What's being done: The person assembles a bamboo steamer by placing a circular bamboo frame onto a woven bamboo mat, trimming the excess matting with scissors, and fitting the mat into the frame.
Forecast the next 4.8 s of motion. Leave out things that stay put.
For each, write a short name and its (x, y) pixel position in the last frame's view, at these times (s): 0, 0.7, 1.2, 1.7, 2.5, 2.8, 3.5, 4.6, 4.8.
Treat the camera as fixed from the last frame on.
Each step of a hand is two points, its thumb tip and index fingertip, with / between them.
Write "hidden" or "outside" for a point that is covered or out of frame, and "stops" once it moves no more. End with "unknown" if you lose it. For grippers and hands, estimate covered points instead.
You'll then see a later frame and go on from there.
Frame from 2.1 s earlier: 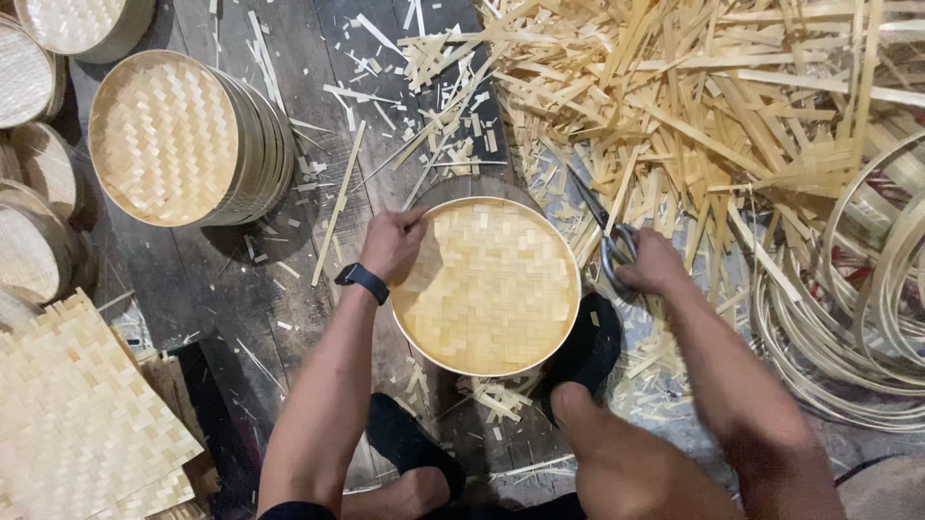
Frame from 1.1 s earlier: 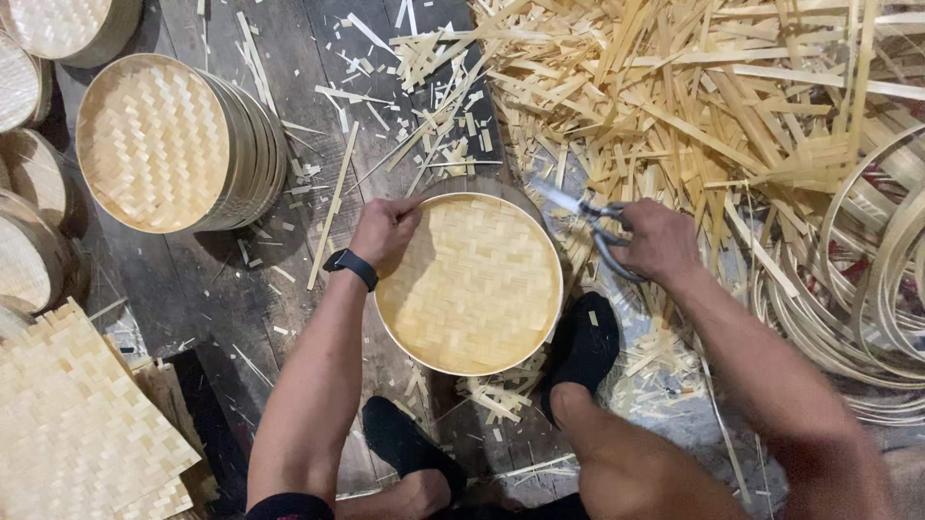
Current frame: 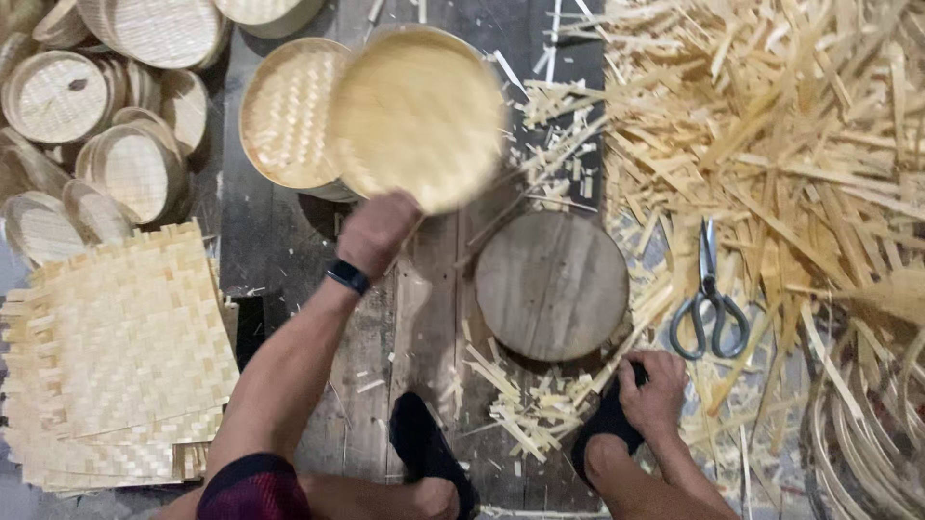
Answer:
round woven bamboo tray: (415, 120) (304, 106) (308, 107) (208, 75) (219, 102) stops
tall stack of bamboo trays: (306, 121) (306, 121) (335, 121) (245, 90) (263, 113) stops
round wooden mold block: (551, 286) (551, 286) (551, 286) (551, 286) (541, 272) (516, 273) hidden hidden hidden
square woven bamboo mat: (133, 332) (133, 332) (133, 332) (133, 332) (132, 334) (126, 345) (534, 284) (530, 274) (532, 275)
left hand: (407, 218)/(404, 219) (343, 176)/(353, 155) (419, 174)/(420, 144) (340, 131)/(342, 105) (244, 369)/(162, 367) (185, 371)/(192, 372) (468, 377)/(499, 359) (503, 326)/(505, 282) (504, 349)/(535, 304)
right hand: (623, 364)/(629, 360) (624, 361)/(628, 356) (632, 356)/(638, 349) (635, 360)/(639, 349) (583, 337)/(577, 348) (571, 364)/(564, 361) (635, 299)/(614, 298) (603, 297)/(612, 289) (604, 298)/(612, 291)

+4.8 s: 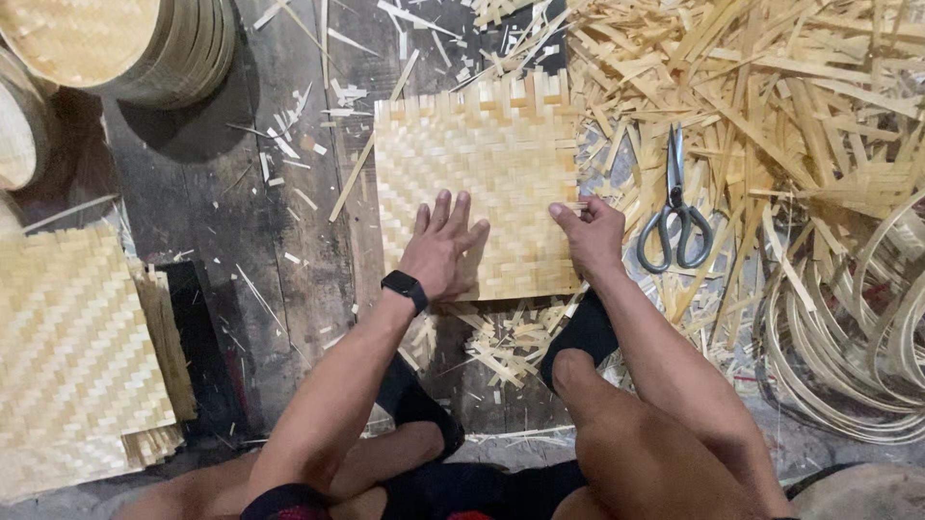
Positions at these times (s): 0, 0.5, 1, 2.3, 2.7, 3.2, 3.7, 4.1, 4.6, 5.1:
square woven bamboo mat: (478, 192) (475, 194) (482, 172) (489, 168) stops
thin bamboo hoop: hidden hidden outside (655, 470) (582, 505) (571, 411) (494, 255) (486, 267) (473, 208) (483, 181)
left hand: (457, 274)/(484, 224) (459, 271)/(486, 224) (481, 284)/(496, 213) (508, 309)/(538, 304) (450, 312)/(498, 376) (408, 219)/(466, 314) (326, 175)/(356, 221) (339, 157)/(353, 203) (311, 156)/(329, 192) (397, 180)/(389, 166)
right hand: (554, 209)/(560, 201) (552, 214)/(561, 211) outside (688, 489)/(856, 397) (482, 368)/(577, 353) (474, 298)/(552, 282) (704, 116)/(622, 177) (652, 161)/(641, 221) (652, 149)/(625, 204) (573, 173)/(582, 152)

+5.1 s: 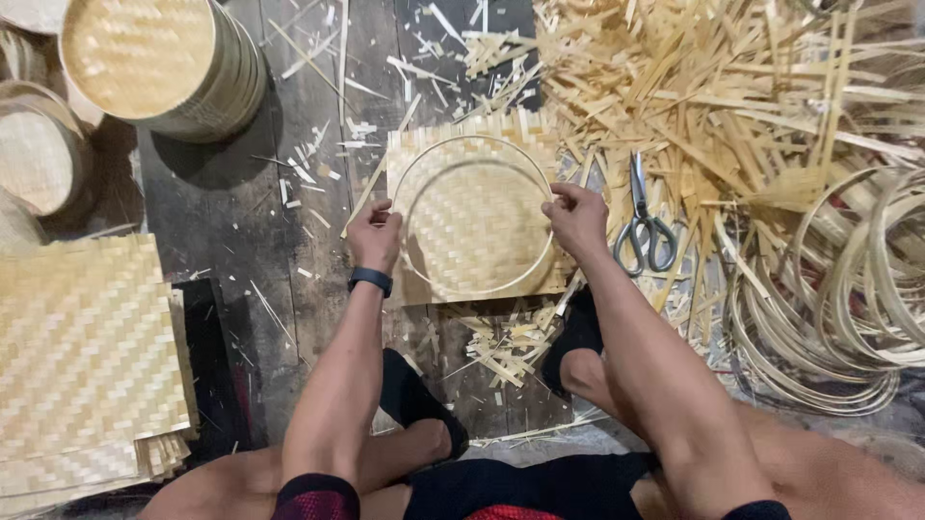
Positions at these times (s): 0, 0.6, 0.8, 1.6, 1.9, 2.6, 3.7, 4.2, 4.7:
left hand: (395, 214)/(388, 202) (405, 233)/(395, 222) (404, 228)/(397, 220) (405, 234)/(398, 230) (405, 237)/(397, 233) (471, 142)/(471, 136) (472, 133)/(463, 150) (469, 137)/(462, 153) (465, 142)/(457, 156)
right hand: (549, 205)/(554, 188) (544, 205)/(551, 197) (544, 203)/(547, 198) (544, 206)/(549, 200) (542, 203)/(547, 198) (453, 280)/(447, 243) (523, 129)/(531, 141) (516, 140)/(527, 160) (510, 144)/(531, 144)

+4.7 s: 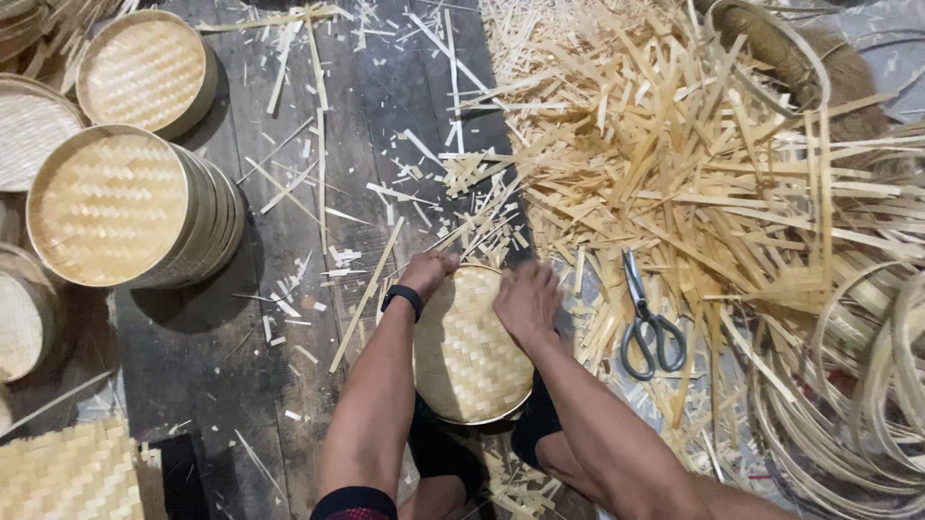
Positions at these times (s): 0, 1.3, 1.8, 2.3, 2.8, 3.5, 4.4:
large metal scissors: (645, 318) (645, 318) (645, 318) (645, 318) (645, 318) (645, 318) (653, 347)
round wooden mold block: hidden hidden hidden hidden (475, 355) (509, 330) (505, 345)
square woven bamboo mat: (471, 342) (468, 343) (460, 349) (446, 349) (473, 343) (509, 327) (509, 347)
thin bamboo hoop: (471, 344) (469, 344) (460, 351) (446, 352) (473, 346) (509, 335) hidden
left hand: (456, 257)/(449, 268) (376, 317)/(382, 324) (368, 322)/(382, 325) (352, 382)/(360, 377) (395, 335)/(391, 328) (405, 319)/(413, 307) (542, 376)/(510, 309)
right hand: (503, 270)/(525, 264) (388, 310)/(409, 296) (418, 284)/(425, 268) (698, 440)/(708, 414) (568, 374)/(574, 353) (593, 304)/(573, 314) (637, 381)/(649, 374)

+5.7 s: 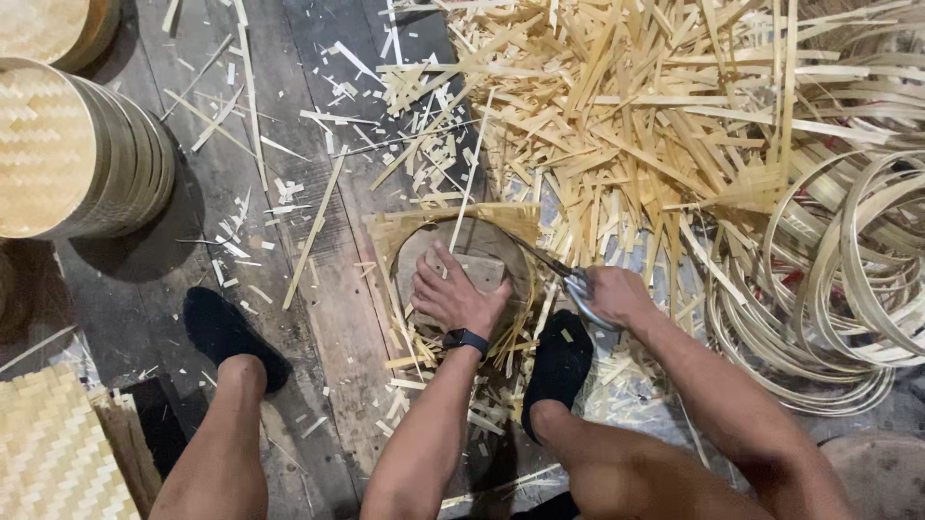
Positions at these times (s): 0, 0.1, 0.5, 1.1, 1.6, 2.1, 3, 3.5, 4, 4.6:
large metal scissors: (569, 277) (559, 269) (560, 259) (543, 257) (529, 243) (529, 247) (511, 242) (512, 252) (515, 256) (502, 248)
round wooden mold block: (462, 282) (461, 282) (464, 284) (465, 285) (457, 289) (456, 292) (443, 304) (440, 305) stops
square woven bamboo mat: (461, 282) (461, 282) (464, 284) (465, 285) (455, 289) (454, 292) (442, 304) (437, 303) stops
left hand: (507, 283)/(432, 242) (507, 284)/(434, 241) (506, 300)/(451, 241) (506, 314)/(467, 245) (478, 337)/(478, 251) (490, 310)/(423, 256) (464, 340)/(440, 259) (479, 298)/(406, 262) (477, 322)/(431, 262) (463, 343)/(451, 270)
right hand: (575, 293)/(594, 294) (558, 277)/(576, 264) (567, 271)/(582, 262) (558, 242)/(560, 230) (550, 259)/(557, 244) (554, 259)/(559, 234) (532, 259)/(547, 235) (530, 264)/(552, 252) (507, 262)/(533, 237) (520, 257)/(528, 246)

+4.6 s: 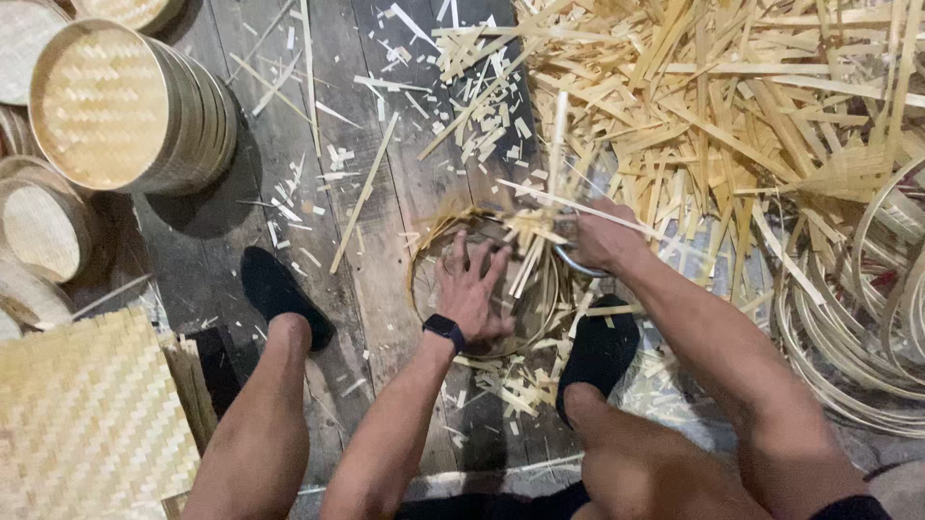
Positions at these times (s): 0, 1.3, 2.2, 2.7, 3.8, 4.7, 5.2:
large metal scissors: (561, 231) (557, 237) (566, 245) (564, 245) (688, 212) stops
round wooden mold block: (486, 286) (487, 293) (485, 292) (487, 298) (508, 298) stops
thin bamboo hoop: (484, 287) (486, 294) (485, 292) (485, 298) (499, 301) (499, 301) (510, 280)
left hand: (512, 325)/(505, 251) (521, 323)/(510, 252) (518, 324)/(481, 244) (499, 336)/(502, 251) (514, 248)/(499, 222) (437, 275)/(428, 274) (449, 292)/(441, 300)
right hand: (579, 242)/(589, 231) (563, 250)/(578, 221) (578, 252)/(598, 231) (578, 256)/(597, 240) (555, 272)/(563, 268) (563, 296)/(573, 290) (578, 273)/(591, 263)

